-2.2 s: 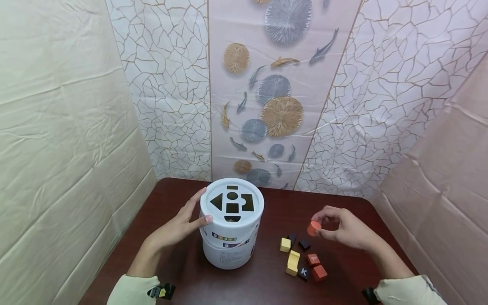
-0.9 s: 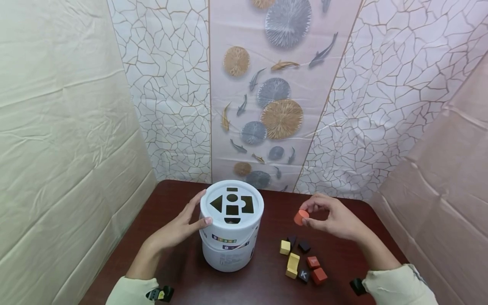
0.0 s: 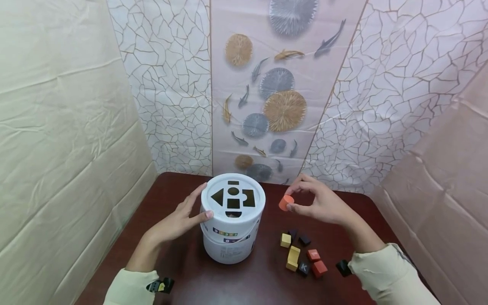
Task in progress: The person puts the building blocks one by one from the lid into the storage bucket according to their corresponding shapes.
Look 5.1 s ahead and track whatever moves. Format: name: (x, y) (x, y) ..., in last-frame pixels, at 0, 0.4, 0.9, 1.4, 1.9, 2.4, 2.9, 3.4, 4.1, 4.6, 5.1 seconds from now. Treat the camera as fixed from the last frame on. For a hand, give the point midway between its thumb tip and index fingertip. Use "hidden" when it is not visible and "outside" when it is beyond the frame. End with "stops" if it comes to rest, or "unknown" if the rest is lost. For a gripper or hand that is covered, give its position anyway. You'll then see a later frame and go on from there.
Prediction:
orange cylinder block: (286, 202) (278, 199) (268, 190) (260, 185) (244, 183) (237, 184) (234, 189) hidden hidden hidden hidden
right hand: (291, 202) (283, 198) (272, 189) (265, 183) (250, 182) (243, 182) (241, 182) (260, 181) (281, 189) (291, 196) (295, 205)

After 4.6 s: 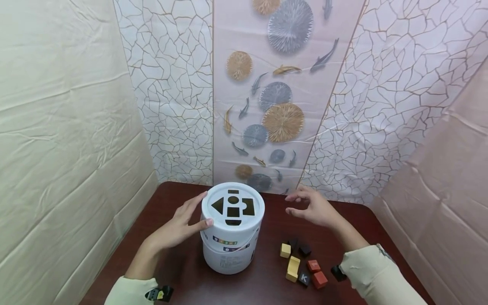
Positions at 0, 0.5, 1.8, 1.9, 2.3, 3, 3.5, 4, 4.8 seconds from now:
dark purple triangular block: (293, 244) (293, 244) (293, 244) (293, 244) (293, 244) (294, 242) (294, 242) (297, 236) (292, 220)
right hand: (290, 205) (294, 214) (292, 233) (291, 235) (290, 241) (295, 241) (297, 241) (301, 232) (296, 217)

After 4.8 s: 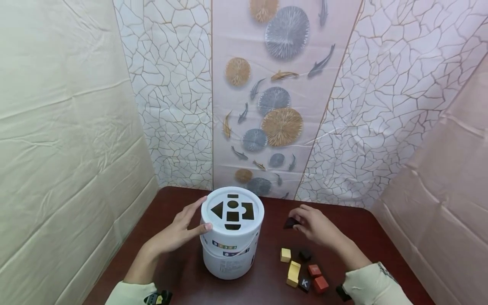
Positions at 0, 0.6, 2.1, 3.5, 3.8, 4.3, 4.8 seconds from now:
dark purple triangular block: (291, 224) (286, 215) (295, 241) (297, 233) (292, 224) (281, 210) (271, 203)
right hand: (296, 221) (291, 212) (295, 230) (294, 233) (290, 225) (279, 210) (269, 203)

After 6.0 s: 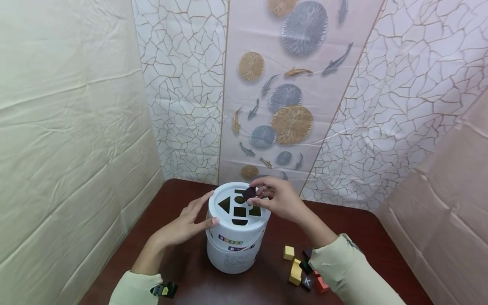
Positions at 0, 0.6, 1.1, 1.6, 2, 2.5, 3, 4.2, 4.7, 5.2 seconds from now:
dark purple triangular block: (249, 194) (232, 197) (225, 201) hidden hidden hidden hidden hidden hidden hidden
red-orange cube with white marking: (318, 270) (318, 270) (318, 270) (318, 270) (318, 270) (318, 270) (318, 270) (321, 257) (319, 239) (314, 225)
right hand: (254, 194) (236, 197) (230, 199) (249, 191) (282, 199) (305, 217) (320, 236) (323, 254) (321, 237) (316, 220)

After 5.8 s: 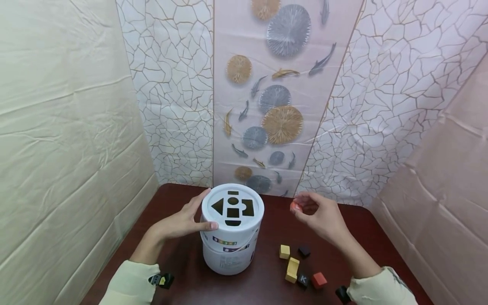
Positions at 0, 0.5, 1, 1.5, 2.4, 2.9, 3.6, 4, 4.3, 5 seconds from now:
red-orange cube with white marking: (295, 208) (281, 201) (262, 197) (245, 200) (234, 208) hidden hidden hidden hidden hidden
right hand: (298, 204) (284, 197) (263, 194) (247, 196) (235, 203) (236, 202) (259, 201) (271, 205) (286, 214) (311, 240)

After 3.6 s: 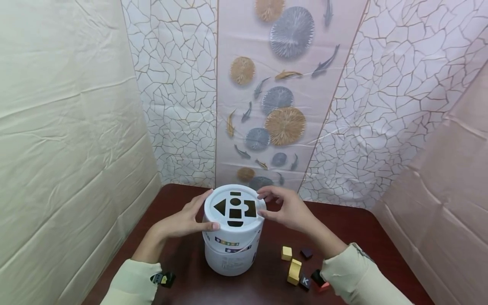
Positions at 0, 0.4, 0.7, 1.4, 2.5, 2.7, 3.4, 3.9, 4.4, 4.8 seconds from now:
plain red-orange cube: (323, 286) (323, 286) (323, 286) (323, 286) (322, 277) (322, 270) (317, 247) (309, 229) (296, 218) (288, 210)
right hand: (262, 202) (274, 207) (288, 216) (313, 242) (324, 278) (325, 271) (320, 246) (313, 228) (302, 216) (295, 208)

